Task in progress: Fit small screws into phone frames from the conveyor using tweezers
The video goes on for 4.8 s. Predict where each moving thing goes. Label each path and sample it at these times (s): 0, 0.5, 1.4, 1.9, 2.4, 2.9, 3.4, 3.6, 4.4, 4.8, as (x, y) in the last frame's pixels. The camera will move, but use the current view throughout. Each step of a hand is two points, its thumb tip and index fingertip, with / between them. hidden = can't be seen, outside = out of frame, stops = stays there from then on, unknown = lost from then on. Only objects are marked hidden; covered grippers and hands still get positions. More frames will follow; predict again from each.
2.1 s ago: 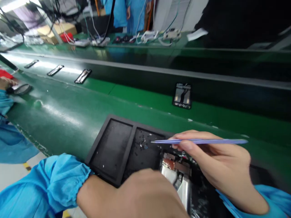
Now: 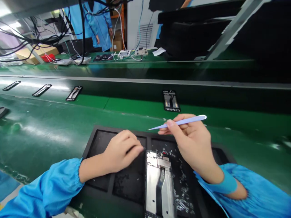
purple tweezers: (177, 123) (176, 142) (175, 141) (174, 143) (170, 138) (178, 132) (178, 136) stops
black and silver phone frame: (160, 185) (160, 185) (165, 183) (165, 179) (168, 183) (169, 185) (168, 186) (166, 185) stops
left hand: (142, 148)/(142, 150) (152, 179)/(149, 160) (150, 178)/(150, 150) (149, 174)/(150, 152) (151, 177)/(150, 153) (152, 177)/(150, 150) (152, 177)/(150, 150) (152, 177)/(149, 153) (151, 177)/(152, 151) (152, 177)/(152, 152)
right hand: (166, 122)/(174, 124) (166, 138)/(170, 141) (166, 141)/(167, 144) (166, 144)/(161, 143) (166, 138)/(160, 143) (172, 131)/(168, 137) (170, 134)/(168, 141) (167, 136)/(163, 140) (170, 135)/(168, 143) (170, 135)/(169, 143)

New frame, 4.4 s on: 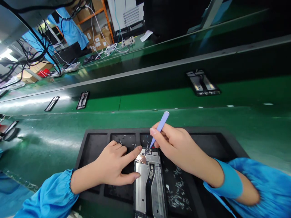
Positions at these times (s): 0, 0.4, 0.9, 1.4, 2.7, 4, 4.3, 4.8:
purple tweezers: (159, 130) (159, 129) (159, 130) (159, 129) (205, 150) (207, 197) (202, 196) (209, 202)
black and silver phone frame: (150, 183) (150, 183) (150, 183) (150, 183) (156, 192) (141, 101) stops
black and silver phone frame: (83, 100) (83, 100) (83, 100) (83, 100) (83, 100) (83, 100) (99, 100) (129, 173)
left hand: (139, 175)/(140, 148) (140, 175)/(140, 149) (139, 176)/(140, 149) (139, 175)/(140, 148) (155, 206)/(148, 170) (123, 95)/(111, 87) (105, 100)/(97, 97) (132, 174)/(113, 146)
right hand: (151, 129)/(153, 138) (151, 129)/(153, 138) (152, 128)/(157, 139) (153, 127)/(154, 137) (190, 150)/(185, 154) (206, 188)/(186, 180) (198, 182)/(181, 176) (195, 188)/(183, 180)

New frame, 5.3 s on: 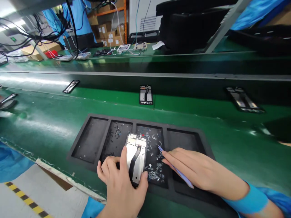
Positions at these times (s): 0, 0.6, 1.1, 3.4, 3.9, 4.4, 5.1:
purple tweezers: (176, 167) (174, 164) (163, 120) (163, 117) (132, 118) (132, 125) (134, 121)
black and silver phone frame: (135, 159) (137, 160) (141, 157) hidden hidden (149, 158) (149, 159)
left hand: (136, 168)/(125, 148) (148, 201)/(151, 184) (148, 185)/(156, 178) unknown
right hand: (171, 162)/(159, 155) (170, 160)/(157, 151) (154, 119)/(153, 130) (157, 118)/(155, 113) (124, 121)/(125, 122) (125, 127)/(124, 130) (124, 122)/(126, 125)

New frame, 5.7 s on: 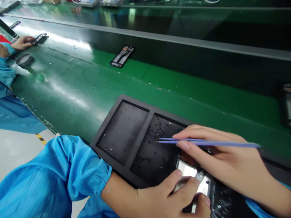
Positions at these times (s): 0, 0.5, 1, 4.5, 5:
purple tweezers: (207, 143) (275, 120) (222, 155) (285, 173) (271, 171)
black and silver phone frame: (193, 189) (187, 176) (187, 178) hidden (183, 190)
right hand: (177, 139)/(175, 140) (264, 117)/(241, 122) (204, 166)/(197, 164) (242, 151)/(236, 164) (239, 153)/(233, 166)

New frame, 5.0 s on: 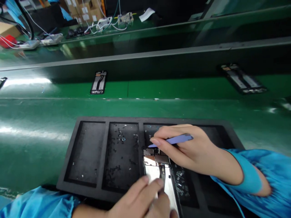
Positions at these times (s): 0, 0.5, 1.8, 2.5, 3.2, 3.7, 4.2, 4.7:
purple tweezers: (170, 141) (176, 137) (190, 124) (183, 121) (208, 125) (213, 142) (172, 131) (145, 127)
black and silver phone frame: (160, 180) (159, 180) (165, 192) (93, 73) (103, 81) stops
black and silver phone frame: (99, 82) (99, 82) (99, 82) (99, 82) (119, 78) (135, 184) (144, 180) (153, 178)
left hand: (167, 210)/(166, 199) (146, 167)/(147, 148) (175, 206)/(157, 180) (94, 85)/(72, 58) (126, 87)/(110, 71) (135, 202)/(109, 182) outside/(154, 185) (148, 186)/(155, 180)
right hand: (154, 138)/(159, 147) (163, 127)/(170, 144) (181, 124)/(175, 131) (173, 122)/(176, 133) (196, 127)/(190, 139) (205, 140)/(187, 148) (163, 139)/(160, 138) (139, 129)/(141, 130)

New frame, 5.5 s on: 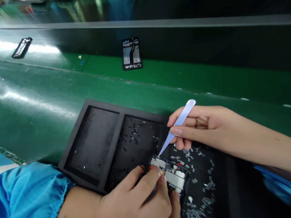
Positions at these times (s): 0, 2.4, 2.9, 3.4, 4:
purple tweezers: (177, 128) hidden outside (231, 164) (223, 159)
black and silver phone frame: (166, 185) (163, 200) (162, 202) (162, 193) (167, 191)
left hand: (164, 196)/(174, 192) (159, 186)/(166, 177) (161, 188)/(171, 192) outside/(172, 200) outside/(182, 198)

